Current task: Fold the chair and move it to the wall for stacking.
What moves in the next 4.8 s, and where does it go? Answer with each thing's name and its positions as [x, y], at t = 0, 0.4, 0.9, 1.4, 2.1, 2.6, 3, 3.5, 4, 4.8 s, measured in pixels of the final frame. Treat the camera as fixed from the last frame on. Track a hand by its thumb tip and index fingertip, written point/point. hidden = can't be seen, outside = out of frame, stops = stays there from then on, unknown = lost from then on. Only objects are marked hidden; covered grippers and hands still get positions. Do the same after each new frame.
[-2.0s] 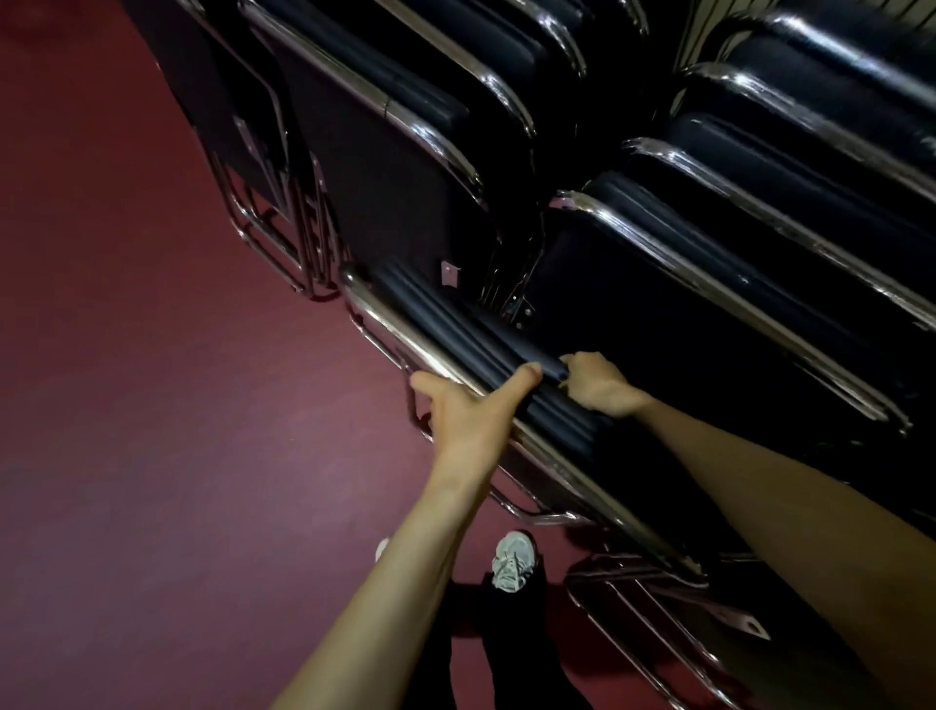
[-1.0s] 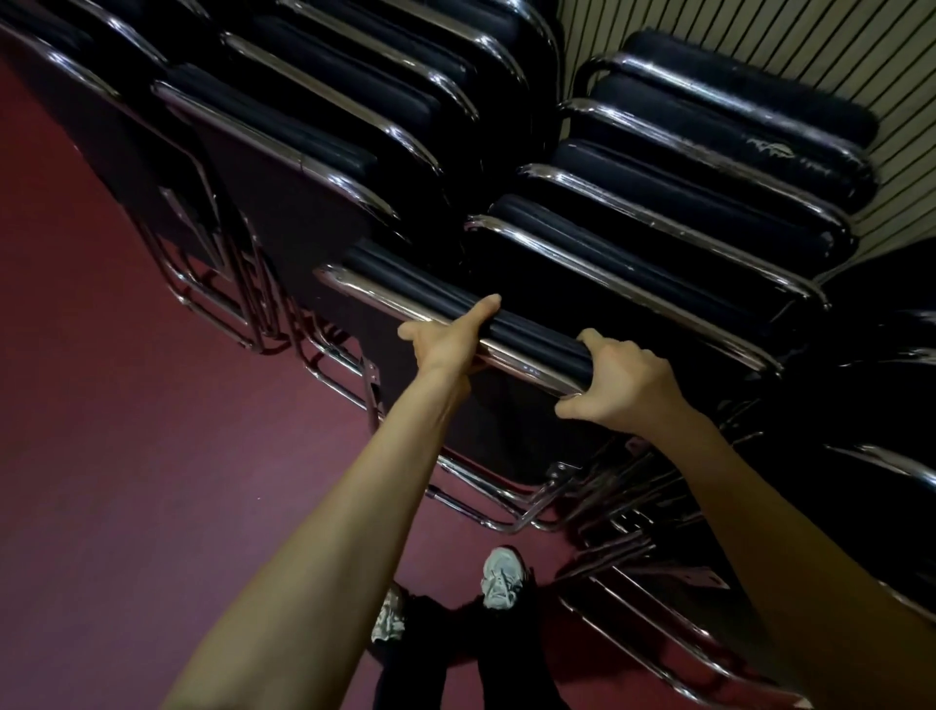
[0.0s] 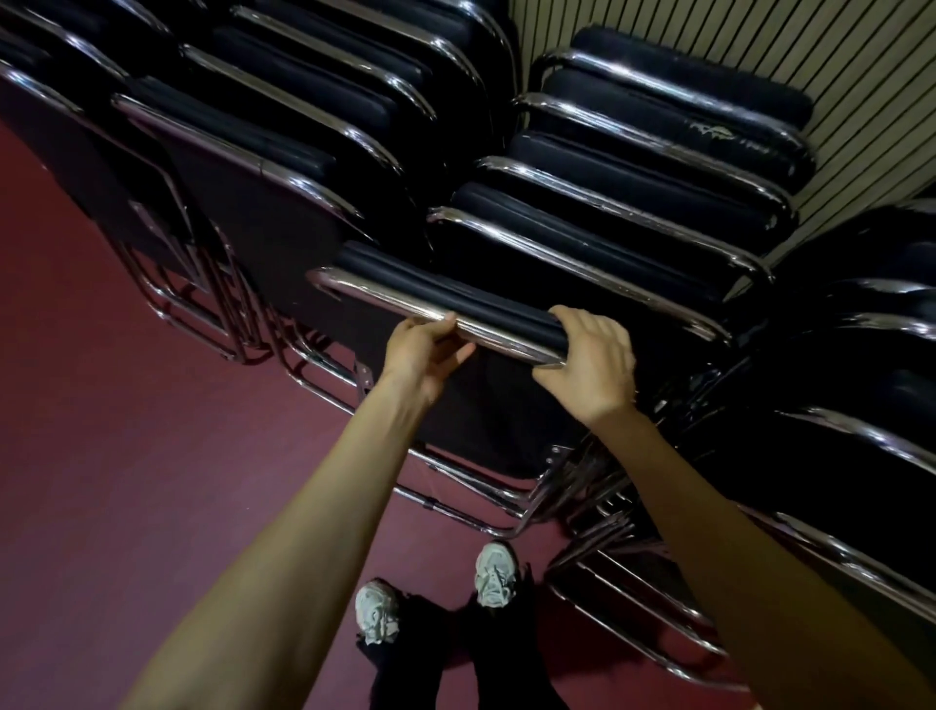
black folding chair with chrome frame: [475, 381] [460, 376] [461, 383] [457, 408] outside hidden hidden hidden hidden hidden
left hand: [459, 325]/[447, 320] [452, 303]/[450, 298] [447, 317]/[448, 309] [426, 367]/[425, 345] outside unknown
right hand: [537, 366]/[555, 308] [512, 340]/[547, 286] [525, 363]/[563, 282] [531, 360]/[559, 290] outside unknown

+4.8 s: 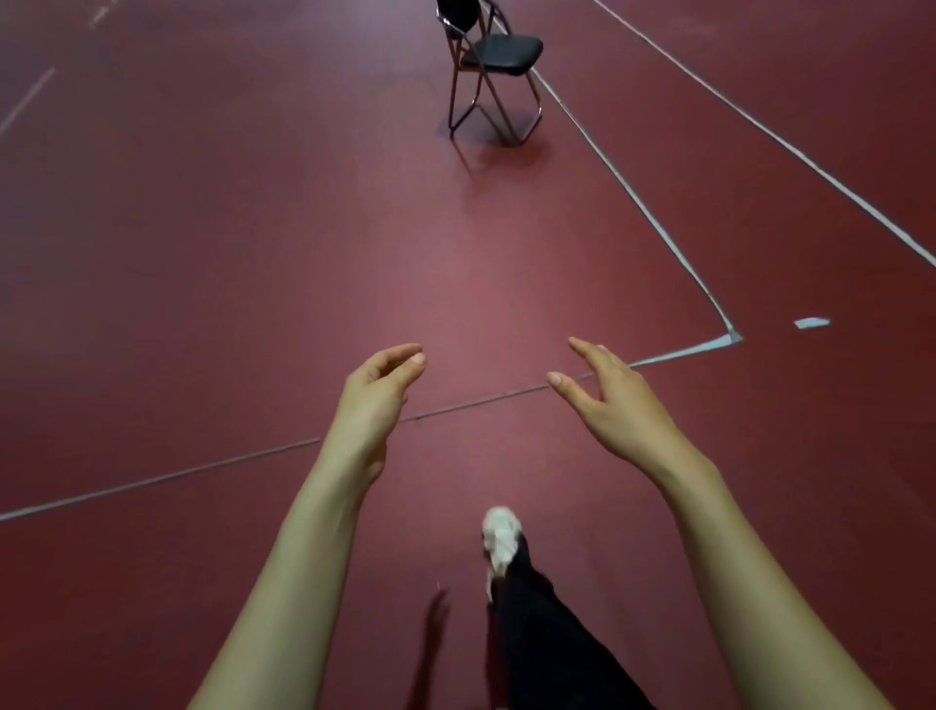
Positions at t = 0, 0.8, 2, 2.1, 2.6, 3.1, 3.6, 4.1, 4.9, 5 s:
left hand: [422, 361]/[424, 345] [407, 48]/[408, 45] outside outside outside outside [533, 3]/[549, 3] [535, 59]/[543, 66] [528, 32]/[529, 42] [523, 23]/[526, 33]
right hand: [550, 376]/[567, 335] [442, 49]/[452, 44] outside outside outside outside [521, 11]/[531, 21] [529, 65]/[533, 78] [519, 33]/[522, 50] [515, 24]/[517, 41]

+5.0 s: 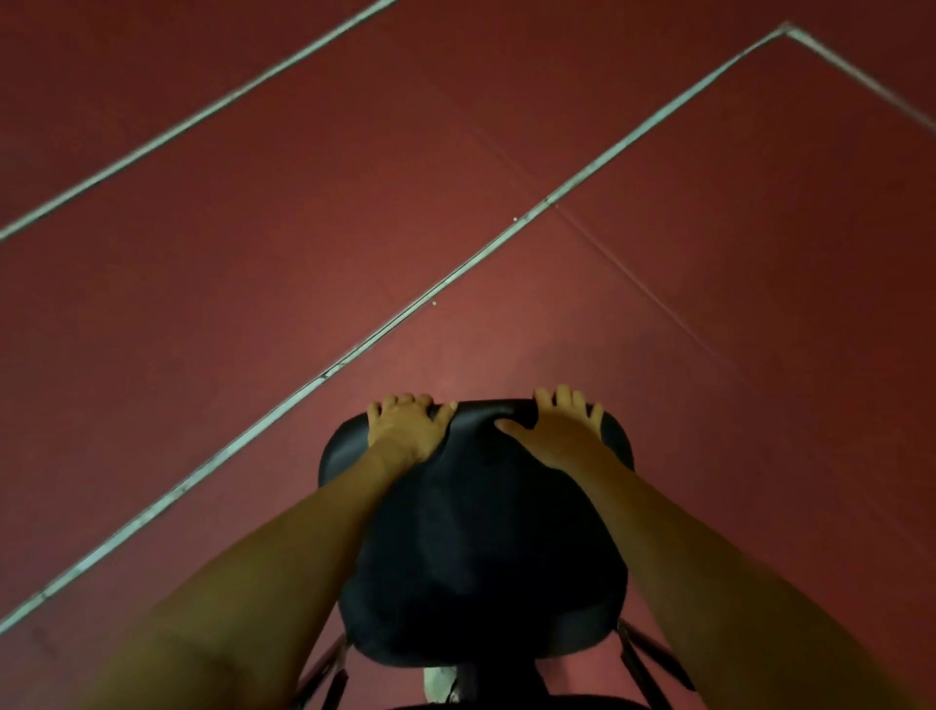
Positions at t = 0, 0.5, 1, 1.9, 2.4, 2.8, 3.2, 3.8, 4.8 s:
black folding chair with chrome frame: [480, 564] outside outside outside outside outside outside outside outside
left hand: [450, 401]/[428, 405] [455, 563]/[415, 540] outside outside outside outside outside outside outside
right hand: [499, 417]/[537, 394] [508, 615]/[569, 518] outside/[574, 700] outside outside outside outside outside outside

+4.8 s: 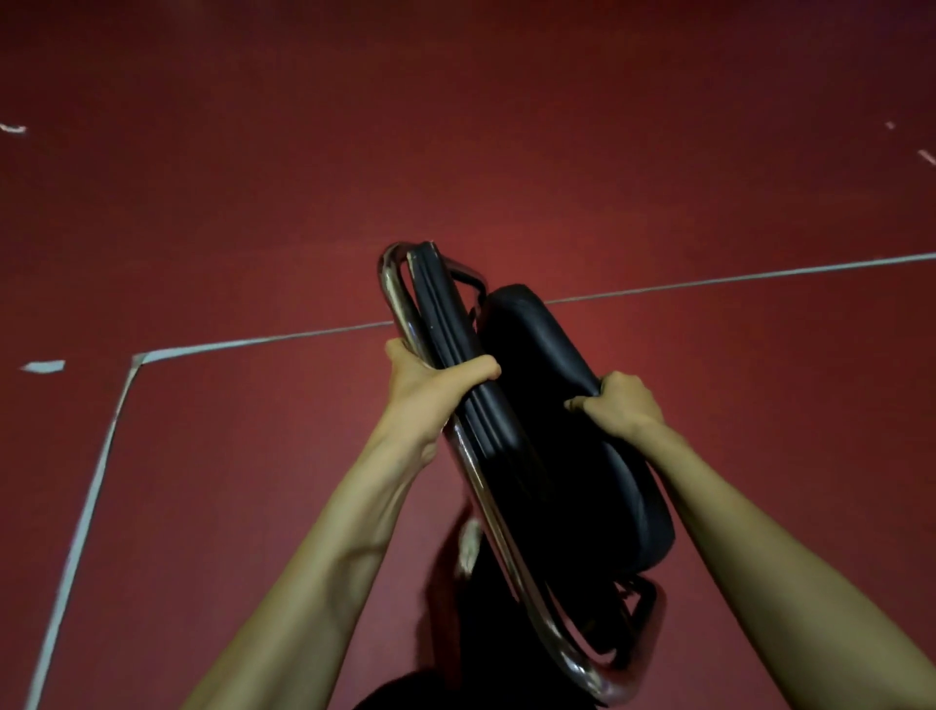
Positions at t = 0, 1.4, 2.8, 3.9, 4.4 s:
black folding chair with chrome frame: [526, 461] [314, 45] outside outside outside
left hand: [495, 362]/[439, 337] outside outside outside outside
right hand: [565, 403]/[596, 404] outside outside outside outside

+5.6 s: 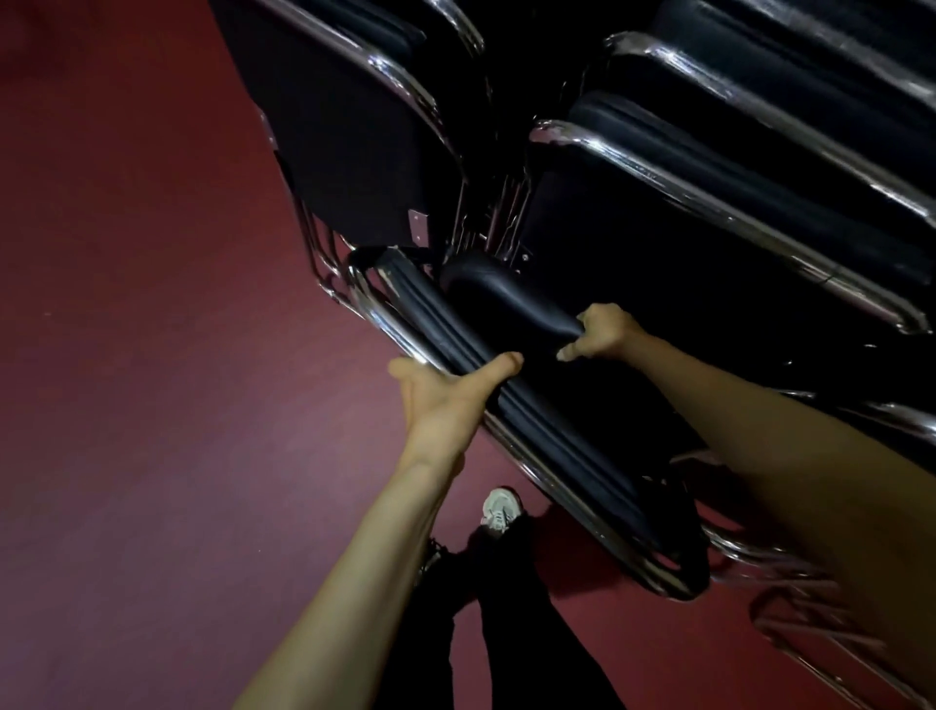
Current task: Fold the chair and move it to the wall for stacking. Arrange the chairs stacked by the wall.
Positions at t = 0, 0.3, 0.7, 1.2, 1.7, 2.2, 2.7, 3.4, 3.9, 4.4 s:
black folding chair with chrome frame: [526, 417] [545, 364] [549, 351] [557, 339] [550, 343] [533, 357] stops
left hand: [520, 356]/[438, 357] [576, 266]/[475, 284] [587, 235]/[480, 260] [588, 218]/[493, 245] [586, 224]/[583, 248] [623, 215]/[638, 178] unknown
right hand: [555, 356]/[579, 335] [589, 325]/[601, 307] [640, 396]/[659, 341] [648, 357]/[670, 296] [651, 340]/[712, 281] [754, 489]/[860, 391] unknown

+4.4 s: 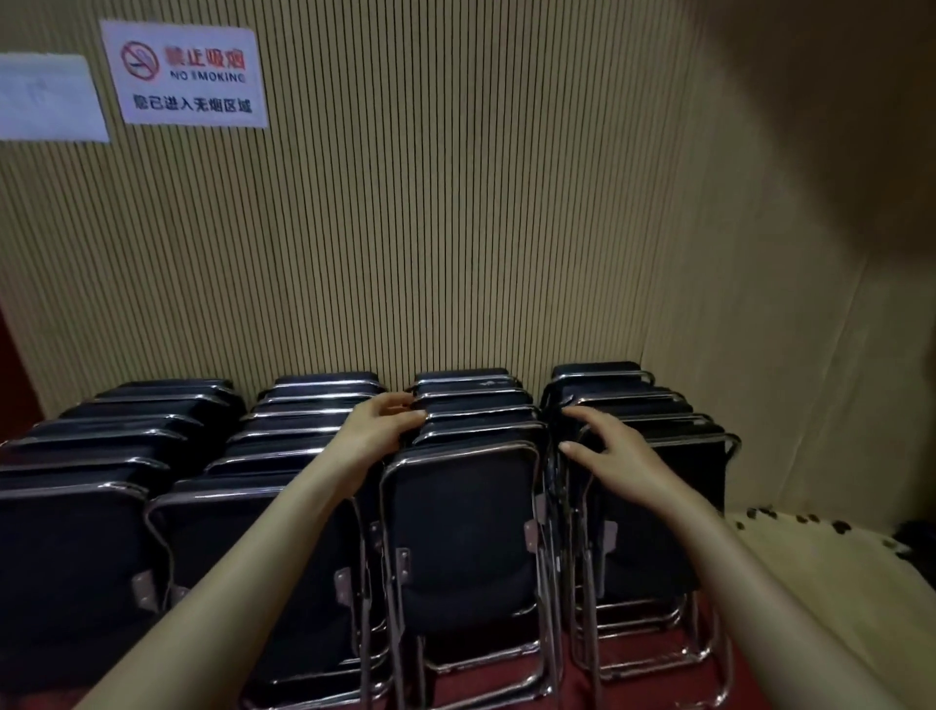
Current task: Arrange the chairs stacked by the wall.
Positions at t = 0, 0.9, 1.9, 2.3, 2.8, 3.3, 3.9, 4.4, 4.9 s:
black folding chair with chrome frame: [465, 556] [465, 556] [490, 544] stops
left hand: [425, 412]/[420, 395] [485, 415]/[466, 408] [465, 465]/[463, 448] [476, 464]/[474, 447] stops
right hand: [558, 443]/[561, 402] [514, 435]/[518, 410] [541, 461]/[525, 444] [546, 456]/[536, 440] [549, 453]/[534, 439] [549, 454]/[536, 439] [550, 453]/[537, 440] [549, 453]/[536, 439] [536, 462]/[530, 434]

